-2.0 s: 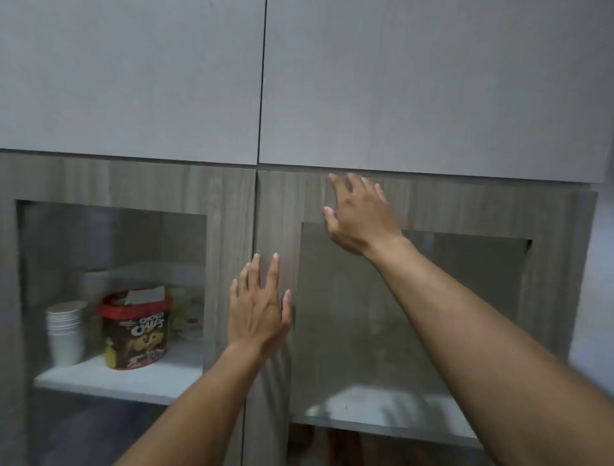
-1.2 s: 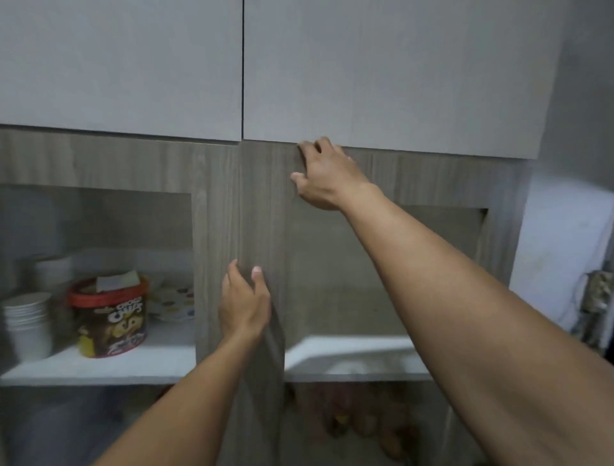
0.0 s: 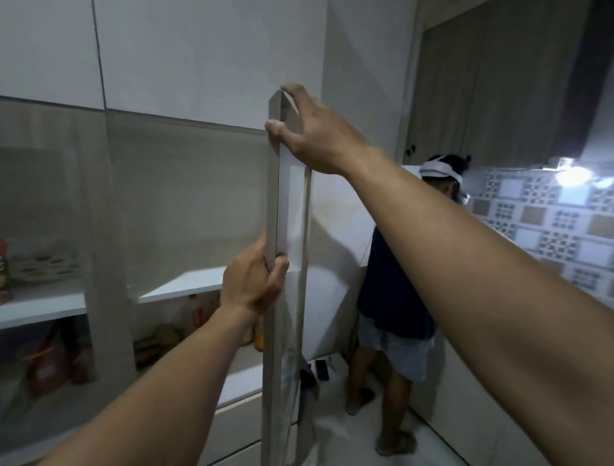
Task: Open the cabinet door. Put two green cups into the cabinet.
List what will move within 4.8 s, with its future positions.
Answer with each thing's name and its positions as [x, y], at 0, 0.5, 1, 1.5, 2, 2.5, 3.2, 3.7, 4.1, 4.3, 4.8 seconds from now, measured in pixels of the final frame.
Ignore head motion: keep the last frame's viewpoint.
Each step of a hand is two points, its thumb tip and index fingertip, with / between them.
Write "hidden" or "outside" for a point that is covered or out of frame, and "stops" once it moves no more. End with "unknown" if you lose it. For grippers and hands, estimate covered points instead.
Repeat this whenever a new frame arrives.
wood-framed glass cabinet door: [286, 317] [347, 313] [388, 299] [398, 286] [403, 275] [418, 277] [385, 261] stops
left hand: [282, 252]/[279, 253] [411, 258]/[374, 205] [491, 254]/[442, 208] [504, 251]/[460, 206] [511, 248]/[472, 205] [441, 216]/[424, 191] [221, 220]/[204, 190] outside outside outside outside
right hand: [271, 122]/[283, 90] [413, 140]/[405, 106] [506, 165]/[511, 120] [520, 174]/[525, 127] [525, 180]/[529, 134] [473, 174]/[476, 137] [251, 198]/[257, 168] [27, 232]/[37, 195] outside outside outside

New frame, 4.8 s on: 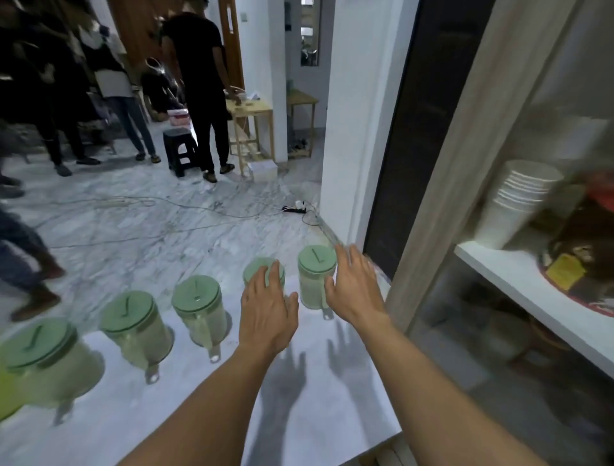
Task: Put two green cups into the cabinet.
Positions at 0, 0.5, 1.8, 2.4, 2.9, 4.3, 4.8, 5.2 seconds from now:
green lidded cup: [318, 275] [317, 270] [379, 275] hidden hidden hidden hidden hidden
green lidded cup: [261, 274] [266, 284] [292, 235] outside hidden hidden hidden hidden
left hand: [293, 292]/[272, 263] [283, 301]/[262, 306] [287, 247]/[285, 255] unknown
right hand: [330, 275]/[340, 245] [318, 292]/[332, 278] [384, 270]/[381, 278] unknown

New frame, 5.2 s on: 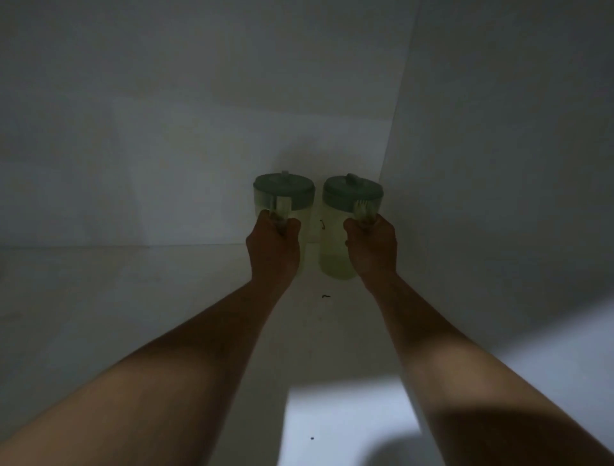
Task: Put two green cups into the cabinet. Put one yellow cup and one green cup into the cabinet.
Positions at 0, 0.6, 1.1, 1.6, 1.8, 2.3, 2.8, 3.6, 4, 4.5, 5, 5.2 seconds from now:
green lidded cup: [284, 221] [291, 234] [291, 234] [291, 234] [291, 234] hidden hidden hidden hidden hidden hidden hidden
left hand: [292, 220]/[286, 226] [304, 215]/[254, 193] unknown
right hand: [343, 220]/[349, 225] [386, 255]/[407, 213] [482, 434]/[515, 243] unknown

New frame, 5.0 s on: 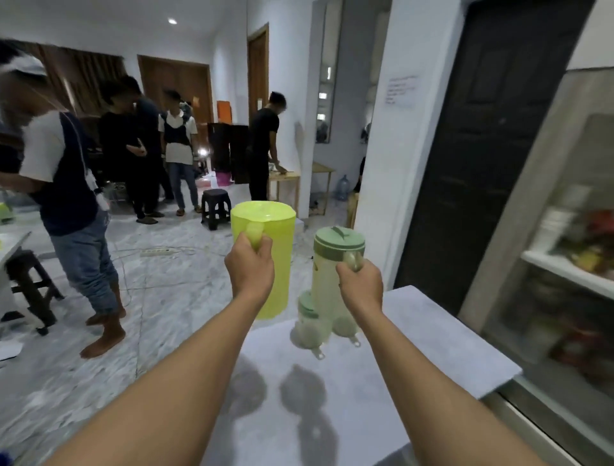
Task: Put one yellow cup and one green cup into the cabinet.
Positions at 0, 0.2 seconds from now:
tall yellow lidded cup: [264, 258] [319, 241]
green lidded cup: [337, 272] [414, 267]
left hand: [261, 233]/[258, 251] [318, 211]/[313, 234]
right hand: [342, 266]/[344, 274] [416, 255]/[416, 263]

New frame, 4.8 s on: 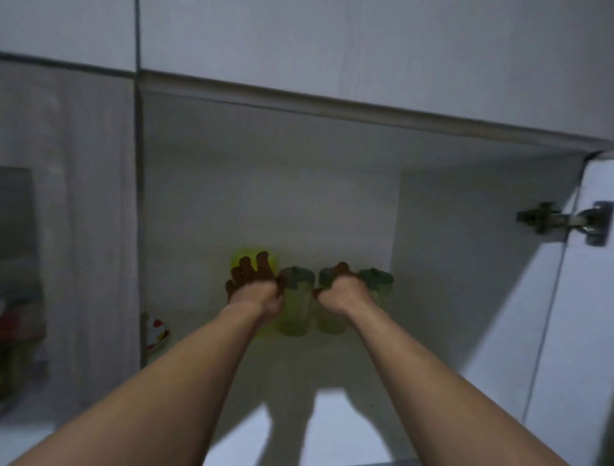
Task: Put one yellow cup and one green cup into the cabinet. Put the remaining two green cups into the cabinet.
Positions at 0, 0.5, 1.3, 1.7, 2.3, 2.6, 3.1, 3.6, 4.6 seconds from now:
left hand: [284, 271]/[262, 252] [237, 228]/[220, 227] unknown
right hand: [314, 289]/[332, 277] [291, 271]/[321, 234] unknown

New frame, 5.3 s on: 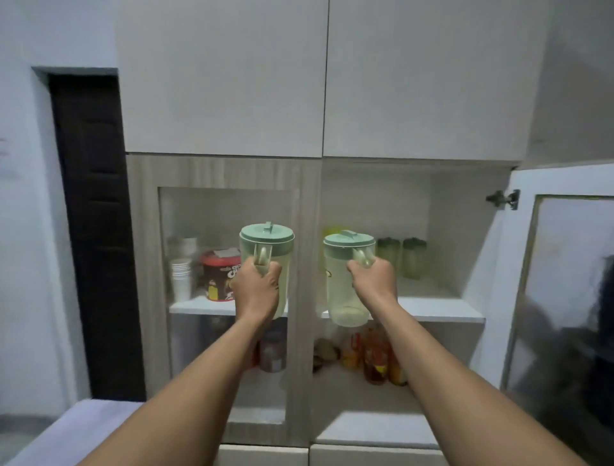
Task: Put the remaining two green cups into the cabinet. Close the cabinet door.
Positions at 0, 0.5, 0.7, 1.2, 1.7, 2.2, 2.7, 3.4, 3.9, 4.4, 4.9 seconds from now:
wood-framed glass cabinet door: [556, 322] [556, 322] [556, 322] [556, 322] [556, 322] [556, 322] [556, 322] [556, 322] [556, 322] outside outside
green lidded cup: [266, 269] [376, 262] [384, 259] [375, 248] [372, 251] [365, 256] [365, 255] [363, 250] [363, 250] hidden hidden
green lidded cup: [348, 278] [447, 277] [448, 272] [423, 254] [409, 256] [398, 256] [397, 256] [392, 251] [392, 251] [392, 251] hidden
left hand: [271, 261]/[272, 269] [378, 254]/[379, 263] [386, 252]/[386, 259] [377, 243]/[377, 250] [375, 250]/[374, 255] [368, 258]/[367, 263] [373, 257]/[359, 259] [391, 240]/[378, 234] [455, 226]/[448, 218] outside outside
right hand: [352, 264]/[352, 272] [445, 265]/[444, 273] [446, 262]/[446, 270] [425, 250]/[424, 254] [409, 254]/[409, 257] [394, 260]/[397, 263] [388, 259]/[395, 261] [409, 247]/[417, 241] [482, 231]/[497, 216] outside outside

